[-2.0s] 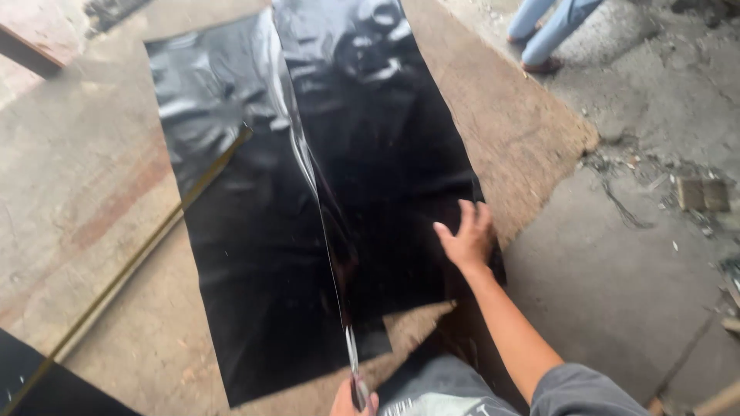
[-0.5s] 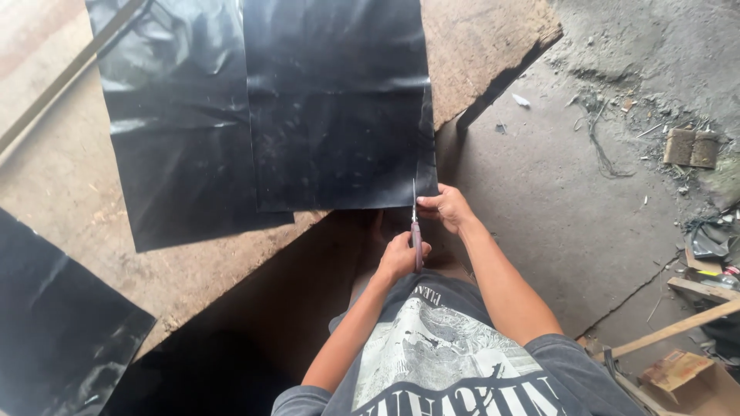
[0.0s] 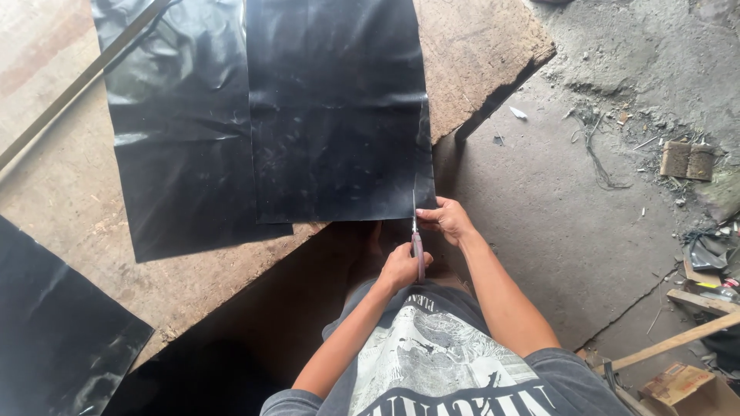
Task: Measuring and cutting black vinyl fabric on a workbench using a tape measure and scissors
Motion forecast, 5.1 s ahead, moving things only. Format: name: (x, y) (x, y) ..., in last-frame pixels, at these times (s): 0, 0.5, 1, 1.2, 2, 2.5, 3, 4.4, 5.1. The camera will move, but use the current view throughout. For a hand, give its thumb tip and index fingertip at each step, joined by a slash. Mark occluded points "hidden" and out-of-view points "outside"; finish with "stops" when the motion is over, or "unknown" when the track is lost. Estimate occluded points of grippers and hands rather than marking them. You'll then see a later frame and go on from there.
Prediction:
scissors with maroon-grey handles: (416, 237) (418, 236) (418, 217) (420, 213) (420, 195) (420, 168) (421, 144) (423, 47) (424, 19)
long black vinyl sheet: (339, 106) (339, 108) (341, 96) (342, 90) (340, 69) (342, 66) (339, 73) (332, 63) (328, 63)
left hand: (431, 262)/(425, 261) (435, 258)/(430, 256) (435, 238)/(434, 243) (437, 236)/(437, 245) (434, 216)/(433, 216) (437, 189)/(435, 191) (432, 161)/(432, 162) (434, 66)/(436, 71) (435, 37)/(435, 43)
right hand: (413, 213)/(419, 205) (417, 213)/(421, 206) (418, 219)/(423, 215) (421, 218)/(422, 214) (422, 219)/(425, 210) (424, 221)/(422, 210) (426, 225)/(424, 215) (425, 232)/(425, 225) (426, 234)/(430, 228)

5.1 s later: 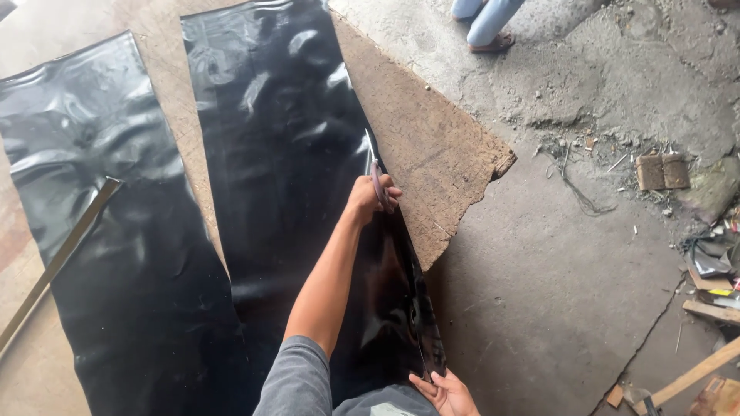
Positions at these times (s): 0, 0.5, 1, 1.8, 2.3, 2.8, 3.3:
scissors with maroon-grey handles: (376, 171) (373, 150) (376, 152) outside outside outside outside
long black vinyl sheet: (289, 202) (286, 196) (285, 196) (303, 209) (303, 209) (294, 190) (277, 205)
narrow black vinyl strip: (421, 300) (418, 294) (420, 293) (408, 368) outside outside hidden
left hand: (391, 185)/(392, 191) (386, 163)/(389, 171) (390, 168)/(392, 173) outside outside outside outside
right hand: (432, 373)/(433, 355) (431, 370)/(431, 359) (442, 371)/(442, 362) outside (374, 396)/(377, 356) (286, 322)/(299, 276) (266, 345)/(271, 301)

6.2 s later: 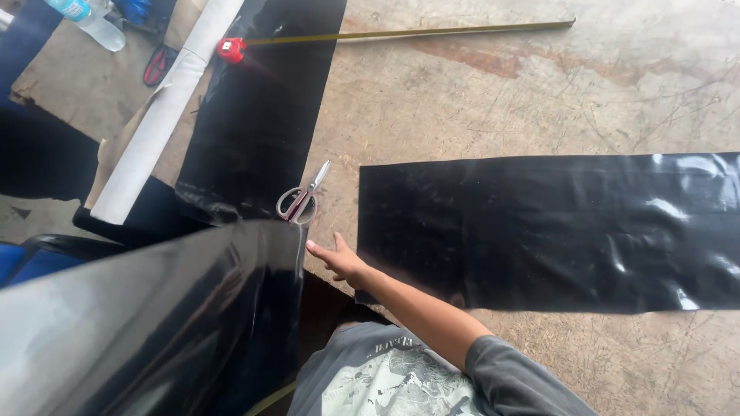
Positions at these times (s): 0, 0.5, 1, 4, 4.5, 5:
long black vinyl sheet: hidden (248, 252) (506, 196) (523, 206) stops
shorter black vinyl sheet: (264, 104) (264, 104) (264, 104) (265, 61) (384, 38) outside
right hand: (303, 244)/(333, 237) (419, 195)/(393, 207) unknown

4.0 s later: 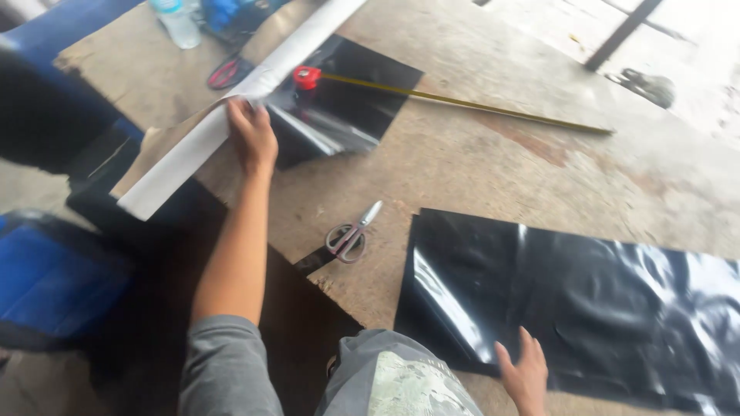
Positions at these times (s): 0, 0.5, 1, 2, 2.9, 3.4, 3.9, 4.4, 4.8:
long black vinyl sheet: (578, 391) (578, 391) (578, 391) hidden hidden hidden hidden hidden (655, 411)
long black vinyl sheet: (578, 306) (578, 306) (578, 306) (578, 306) (578, 306) (578, 306) outside outside outside
shorter black vinyl sheet: (335, 104) (467, 117) (702, 141) (483, 304) (523, 309) (518, 305) (516, 306) (528, 308) (509, 299)
right hand: (499, 347)/(524, 329) (450, 334)/(476, 310) (552, 347)/(524, 330) (544, 272)/(561, 280) (677, 364)/(692, 384) (660, 358)/(650, 361) (661, 382)/(708, 379) (650, 394)/outside (616, 381)/(634, 409)

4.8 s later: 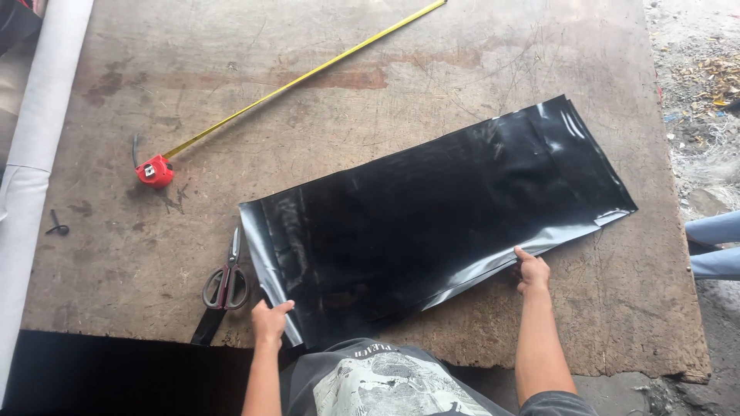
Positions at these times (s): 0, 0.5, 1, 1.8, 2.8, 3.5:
scissors with maroon-grey handles: (230, 273) (230, 273) (230, 273) (230, 273) (224, 263) (170, 197)
long black vinyl sheet: (567, 235) (545, 250) (498, 302) (465, 261) (450, 256) (411, 280)
long black vinyl sheet: (584, 162) (571, 172) (523, 213) (470, 162) (475, 162) (433, 186)
shorter black vinyl sheet: (416, 225) (406, 229) (345, 255) hidden hidden hidden
narrow black vinyl strip: (208, 326) (208, 326) (208, 326) (208, 326) (176, 328) (137, 279)
left hand: (293, 302)/(284, 301) (290, 311)/(279, 316) (192, 321)/(187, 305) (318, 318)/(319, 305) (231, 298)/(227, 277) (330, 301)/(323, 292)
right hand: (512, 247)/(537, 256) (507, 240)/(520, 256) (439, 302)/(439, 294) (472, 334)/(474, 333) (444, 307)/(435, 318) (413, 337)/(416, 339)

